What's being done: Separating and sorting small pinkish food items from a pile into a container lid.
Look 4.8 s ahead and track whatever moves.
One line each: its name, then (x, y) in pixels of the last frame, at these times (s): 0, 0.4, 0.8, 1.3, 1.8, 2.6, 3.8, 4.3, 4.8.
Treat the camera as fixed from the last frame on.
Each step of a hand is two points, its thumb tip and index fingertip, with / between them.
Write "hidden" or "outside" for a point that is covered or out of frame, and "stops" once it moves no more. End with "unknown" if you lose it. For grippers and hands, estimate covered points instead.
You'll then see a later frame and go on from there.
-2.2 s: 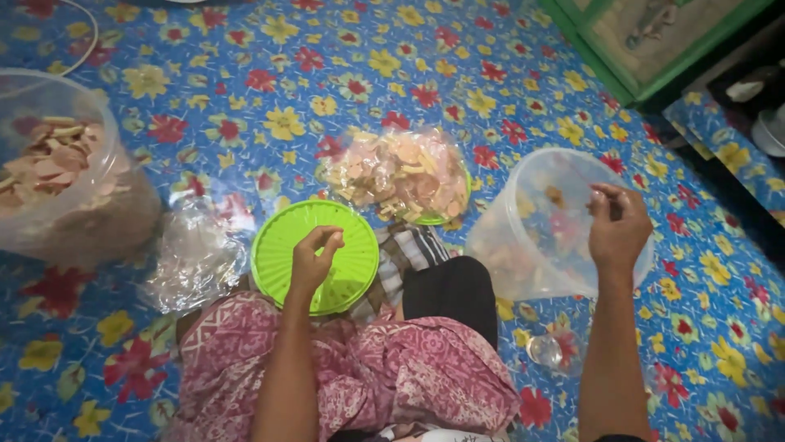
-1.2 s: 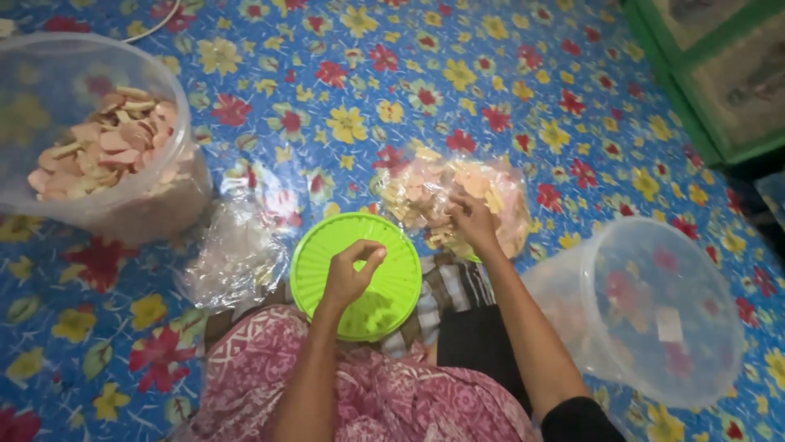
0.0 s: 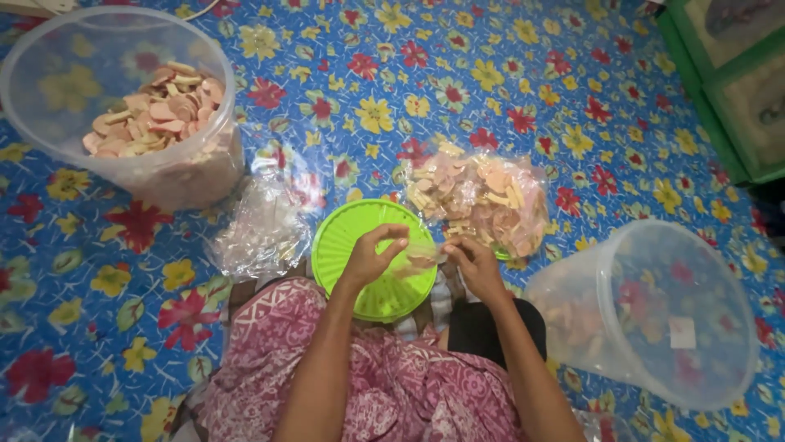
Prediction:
small clear packet of pink and yellow crackers: (418, 258) (435, 275) (459, 264) (424, 275) (418, 275) (418, 288) (405, 297) (411, 300) (424, 289)
left hand: (407, 243)/(409, 231) (413, 257)/(410, 264) (383, 264)/(379, 251) (427, 250)/(428, 249) (421, 244)/(419, 245) (428, 257)/(425, 258) (377, 285)/(383, 271) (400, 280)/(400, 278) (434, 275)/(433, 270)
right hand: (448, 244)/(443, 244) (468, 259)/(464, 258) (485, 263)/(482, 261) (443, 265)/(445, 254) (429, 255)/(429, 255) (433, 272)/(431, 268) (663, 306)/(695, 289) (551, 288)/(550, 280) (435, 278)/(435, 275)

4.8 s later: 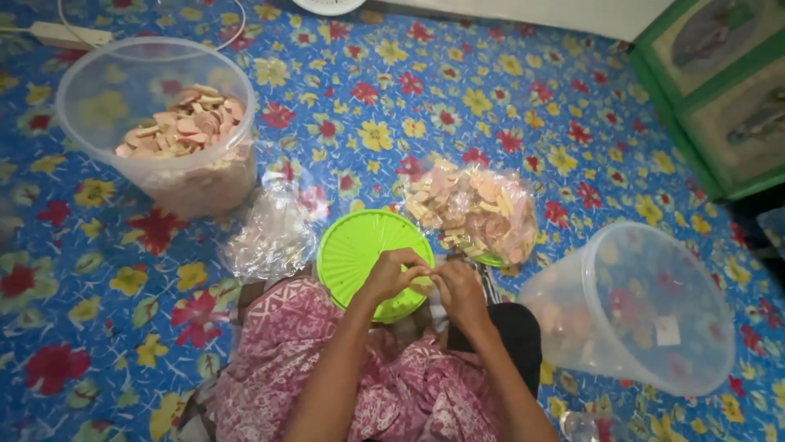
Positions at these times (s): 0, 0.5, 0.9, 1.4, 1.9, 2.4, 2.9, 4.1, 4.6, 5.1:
small clear packet of pink and yellow crackers: (421, 286) (417, 278) (419, 270) (414, 264) (455, 262) (668, 306) hidden hidden hidden hidden
small clear packet of mixed crackers: hidden hidden hidden hidden hidden hidden hidden (490, 227) (442, 261) (439, 272)
left hand: (429, 272)/(429, 268) (420, 259)/(418, 257) (413, 255)/(411, 255) (411, 248)/(410, 249) (403, 241)/(406, 236) (415, 262)/(414, 261) (417, 267)/(414, 261) (415, 257)/(412, 243) (434, 268)/(432, 257) (439, 271)/(438, 253)
right hand: (431, 277)/(431, 275) (433, 277)/(437, 275) (430, 278)/(431, 269) (429, 266)/(429, 266) (480, 269)/(480, 269) (697, 307)/(705, 293) (526, 246)/(529, 232) (490, 235)/(494, 214) (437, 269)/(445, 237) (446, 270)/(445, 264)

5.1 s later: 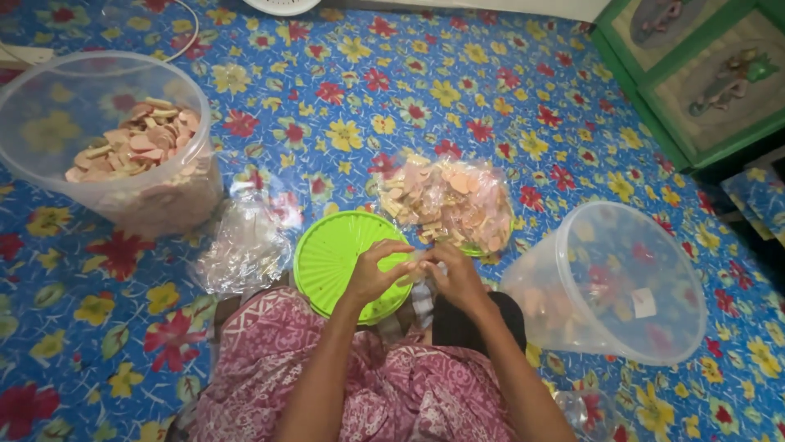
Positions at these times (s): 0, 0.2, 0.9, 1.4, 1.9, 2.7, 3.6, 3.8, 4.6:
small clear packet of mixed crackers: (415, 268) (404, 269) (395, 259) (396, 269) (593, 247) hidden hidden hidden hidden
small clear packet of yellow cracker sticks: hidden hidden hidden hidden hidden (460, 253) (450, 250) (446, 267) (411, 280)
left hand: (415, 266)/(412, 248) (408, 261)/(407, 256) (397, 249)/(397, 250) (389, 243)/(391, 250) (372, 240)/(377, 236) (382, 246)/(382, 241) (385, 250)/(384, 246) (400, 252)/(397, 248) (419, 270)/(415, 273)
right hand: (421, 265)/(421, 259) (409, 266)/(410, 262) (400, 260)/(401, 257) (408, 271)/(412, 272) (619, 260)/(624, 260) (462, 266)/(466, 257) (461, 253)/(461, 253) (458, 268)/(464, 267) (415, 281)/(414, 277)

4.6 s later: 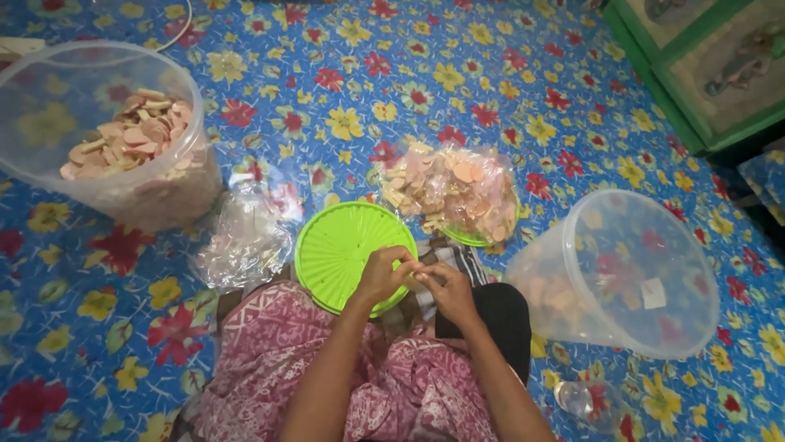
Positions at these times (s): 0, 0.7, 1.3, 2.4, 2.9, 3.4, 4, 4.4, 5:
small clear packet of yellow cracker sticks: (413, 275) (406, 263) (402, 265) (591, 252) hidden hidden hidden hidden hidden
small clear packet of pink crackers: hidden hidden hidden hidden (496, 192) (493, 192) (482, 190) (412, 261) (406, 273)
left hand: (422, 265)/(417, 267) (405, 255)/(400, 255) (404, 249)/(397, 255) (387, 249)/(387, 251) (386, 243)/(385, 243) (389, 244)/(387, 243) (391, 240)/(388, 236) (409, 253)/(408, 248) (412, 253)/(406, 258)
right hand: (417, 275)/(416, 272) (409, 270)/(409, 259) (418, 267)/(418, 269) (586, 252)/(597, 233) (488, 198)/(496, 190) (484, 190)/(492, 187) (462, 208)/(470, 210) (419, 265)/(418, 259) (417, 272)/(419, 271)

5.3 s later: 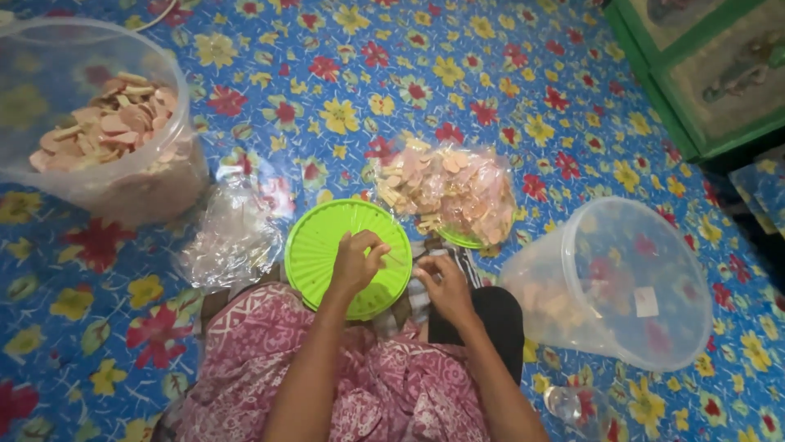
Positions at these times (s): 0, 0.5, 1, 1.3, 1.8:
small clear packet of pink crackers: (397, 262) (390, 260) (403, 262) (507, 237) (608, 300)
left hand: (390, 247)/(384, 250) (392, 242)/(388, 246) (381, 232)/(389, 234) (376, 238)/(377, 235) (380, 245)/(379, 244)
right hand: (414, 272)/(419, 264) (400, 258)/(401, 259) (419, 266)/(420, 265) (546, 251)/(545, 250) (640, 281)/(666, 262)

